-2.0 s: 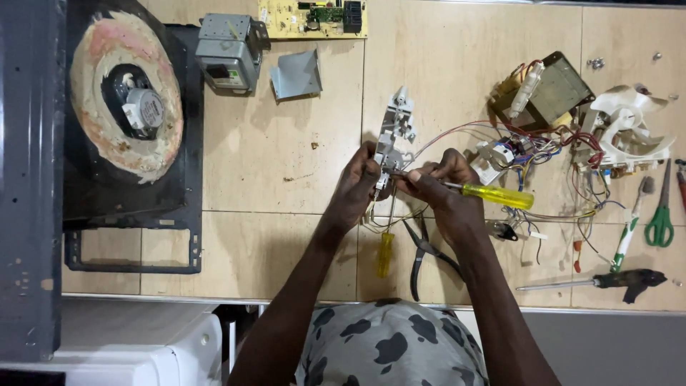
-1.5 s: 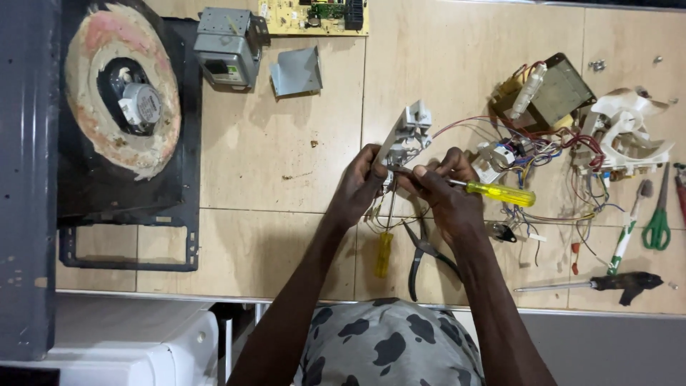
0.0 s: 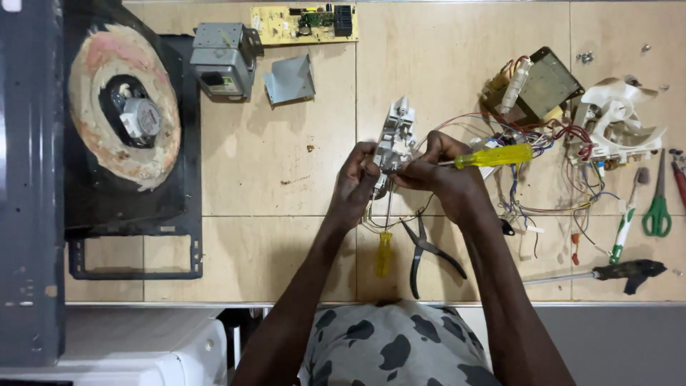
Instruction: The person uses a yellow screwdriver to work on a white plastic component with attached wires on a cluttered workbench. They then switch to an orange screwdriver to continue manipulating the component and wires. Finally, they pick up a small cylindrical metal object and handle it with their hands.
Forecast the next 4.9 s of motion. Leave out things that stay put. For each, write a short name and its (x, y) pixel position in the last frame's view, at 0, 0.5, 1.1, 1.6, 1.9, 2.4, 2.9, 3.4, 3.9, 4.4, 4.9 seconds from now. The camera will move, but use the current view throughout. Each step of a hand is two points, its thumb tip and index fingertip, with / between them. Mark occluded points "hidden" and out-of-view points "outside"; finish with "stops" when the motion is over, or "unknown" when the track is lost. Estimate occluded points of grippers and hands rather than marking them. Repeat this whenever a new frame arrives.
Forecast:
white plastic latch bracket with switches: (393, 142) (399, 139) (408, 139) (402, 143) (403, 144) (402, 149) (414, 140) (396, 146) (398, 146) (396, 139) (395, 131)
large yellow-handled screwdriver: (469, 161) (472, 164) (473, 155) (469, 202) (473, 200) (455, 196) (474, 138) (487, 206) (468, 201) (458, 170) (446, 129)
left hand: (373, 162)/(384, 149) (377, 158)/(386, 155) (385, 164)/(393, 158) (378, 158)/(391, 152) (375, 154)/(391, 152) (379, 164)/(391, 154) (389, 166)/(396, 156) (379, 164)/(391, 153) (380, 163)/(389, 152) (375, 162)/(387, 151) (386, 165)/(386, 151)
right hand: (404, 165)/(423, 166) (407, 172)/(429, 164) (411, 170)/(424, 155) (407, 179)/(431, 187) (408, 176)/(432, 185) (400, 174)/(421, 183) (408, 168)/(420, 156) (425, 179)/(441, 192) (416, 171)/(428, 184) (393, 159)/(420, 169) (402, 141)/(414, 156)

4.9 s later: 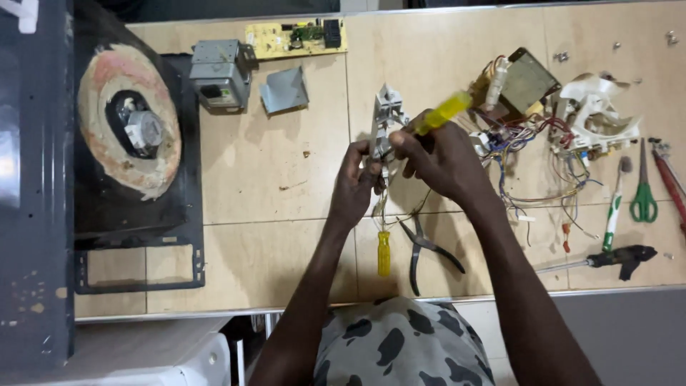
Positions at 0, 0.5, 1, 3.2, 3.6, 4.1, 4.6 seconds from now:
white plastic latch bracket with switches: (385, 129) (384, 128) (383, 129) (375, 140) (375, 143) (361, 140) (351, 140)
large yellow-handled screwdriver: (431, 121) (427, 110) (428, 100) (364, 101) hidden hidden hidden
orange and red screwdriver: (673, 188) (673, 188) (673, 188) (582, 256) (503, 170) (444, 139) (433, 137)
left hand: (378, 161)/(378, 149) (381, 156)/(378, 139) (380, 156)/(385, 141) (383, 105)/(381, 84) (385, 101)/(382, 117) (366, 97)/(368, 116) (365, 99)/(367, 120)
right hand: (391, 135)/(403, 149) (420, 102)/(423, 106) (404, 96)/(388, 98) (591, 291)/(603, 257) (520, 172)/(511, 168) (442, 140)/(442, 140) (439, 135)/(437, 137)

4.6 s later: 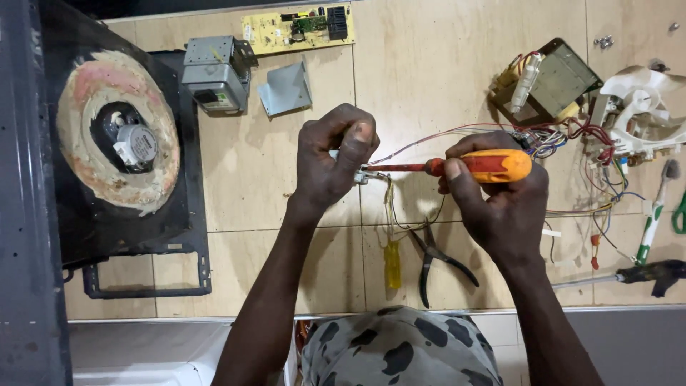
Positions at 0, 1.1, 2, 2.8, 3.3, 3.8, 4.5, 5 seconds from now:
white plastic latch bracket with switches: (350, 169) (351, 171) (348, 170) (351, 171) (348, 170) (345, 168) (365, 178) (374, 178)
orange and red screwdriver: (445, 167) (437, 169) (440, 164) (438, 162) (439, 163) (437, 164) (442, 196) (445, 203)
left hand: (366, 125)/(369, 145) (369, 129)/(373, 144) (366, 131)/(372, 145) (369, 130)/(374, 148) (367, 131)/(375, 146) (367, 132)/(375, 147) (383, 134)/(387, 153) (385, 131)/(384, 151)
right hand: (452, 160)/(451, 161) (440, 164)/(442, 161) (441, 156)/(439, 168) (437, 154)/(441, 155) (437, 154)/(440, 153) (432, 155)/(436, 154) (439, 201)/(450, 167) (391, 287)/(404, 274)

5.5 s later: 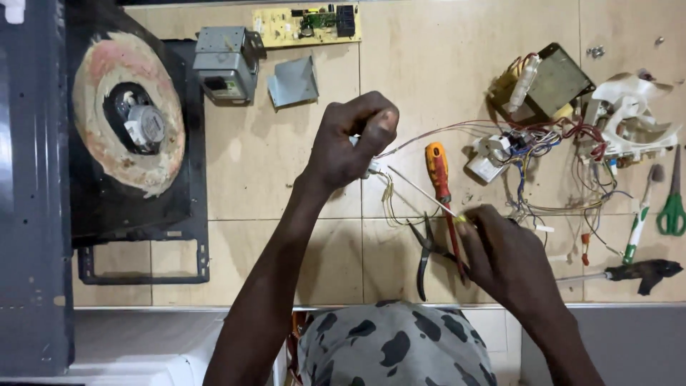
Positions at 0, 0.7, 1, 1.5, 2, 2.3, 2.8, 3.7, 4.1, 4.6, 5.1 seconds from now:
white plastic latch bracket with switches: (370, 163) (364, 160) (361, 154) (359, 166) (352, 167) (351, 172) (353, 174) (344, 159) (357, 165) (361, 149) (346, 189)
large yellow-handled screwdriver: hidden hidden hidden hidden hidden hidden hidden (349, 121) (349, 121) (478, 175) (405, 210)
small yellow-handled screwdriver: (450, 213) (420, 191) (419, 190) (411, 181) (419, 198) (392, 265) (381, 271) stops
left hand: (391, 115)/(389, 137) (385, 111)/(396, 134) (391, 114)/(397, 136) (375, 111)/(377, 145) (355, 130)/(363, 160) (349, 141)/(355, 167) (337, 133)/(349, 163) (377, 195)/(365, 174) (371, 198)/(375, 178) (361, 185)/(373, 181) (385, 201)/(385, 175)
right hand: (463, 228)/(466, 227) (430, 206)/(418, 185) (429, 207)/(418, 186) (431, 197)/(417, 194) (422, 210)/(411, 182) (387, 270)/(399, 276) (375, 176)/(375, 169) (385, 192)/(386, 190) (394, 206)/(402, 177) (452, 166)/(461, 170) (383, 217)/(391, 221)

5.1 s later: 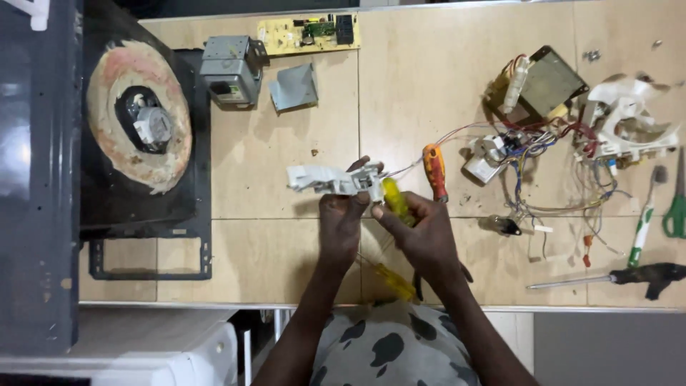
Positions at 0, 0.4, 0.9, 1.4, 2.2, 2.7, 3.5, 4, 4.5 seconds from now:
white plastic latch bracket with switches: (336, 180) (333, 193) (334, 203) (332, 199) (304, 169) (285, 125) (349, 133) stops
large yellow-handled screwdriver: (399, 206) (414, 207) (417, 203) (412, 202) (505, 215) (458, 210) (654, 297) (503, 169) (560, 186)
tangled bundle of coloured wires: (536, 148) (536, 148) (536, 148) (536, 148) (536, 148) (536, 148) (536, 148) (537, 149) (547, 165)
left hand: (372, 192)/(375, 168) (368, 189)/(357, 164) (374, 190)/(356, 184) (370, 189)/(355, 184) (342, 180)/(331, 171) (317, 128)/(303, 126) (316, 136)/(217, 110) (490, 177)/(470, 146) (458, 168)/(473, 162)
right hand: (374, 210)/(383, 215) (382, 211)/(392, 213) (389, 201)/(391, 210) (384, 199)/(386, 210) (483, 205)/(467, 216) (452, 224)/(462, 216) (644, 281)/(659, 266) (501, 178)/(523, 166) (560, 198)/(559, 187)

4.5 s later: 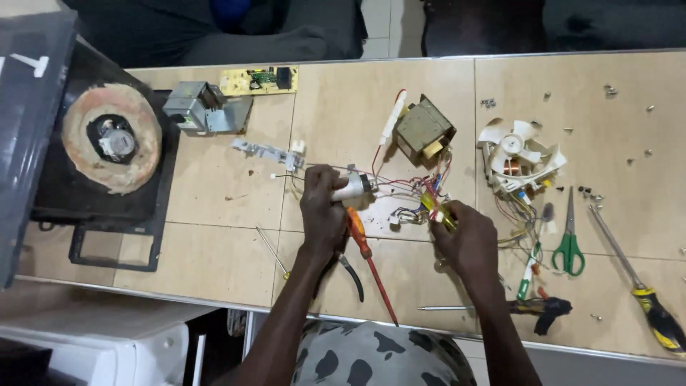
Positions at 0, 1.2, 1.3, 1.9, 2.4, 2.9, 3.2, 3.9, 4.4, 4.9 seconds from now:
large yellow-handled screwdriver: (439, 214) (372, 228) stops
silver cylindrical capacitor: (349, 188) (344, 200) (345, 197) (352, 194) (351, 193) (353, 195) (361, 194) (375, 200) (376, 201) (363, 203)
left hand: (340, 190)/(346, 184) (346, 212)/(350, 211) (348, 210)/(351, 214) (360, 204)/(352, 189) (357, 206)/(344, 184) (362, 209)/(347, 183) (337, 190)/(356, 182) (363, 187)/(367, 180) (362, 186)/(367, 182) (355, 190)/(367, 181)
right hand: (433, 223)/(438, 215) (348, 192)/(369, 178) (352, 184)/(362, 177) (359, 189)/(370, 184) (363, 195)/(372, 187) (379, 193)/(379, 186) (363, 203)/(384, 172) (352, 218)/(383, 181) (355, 221)/(389, 181) (363, 215)/(373, 187)

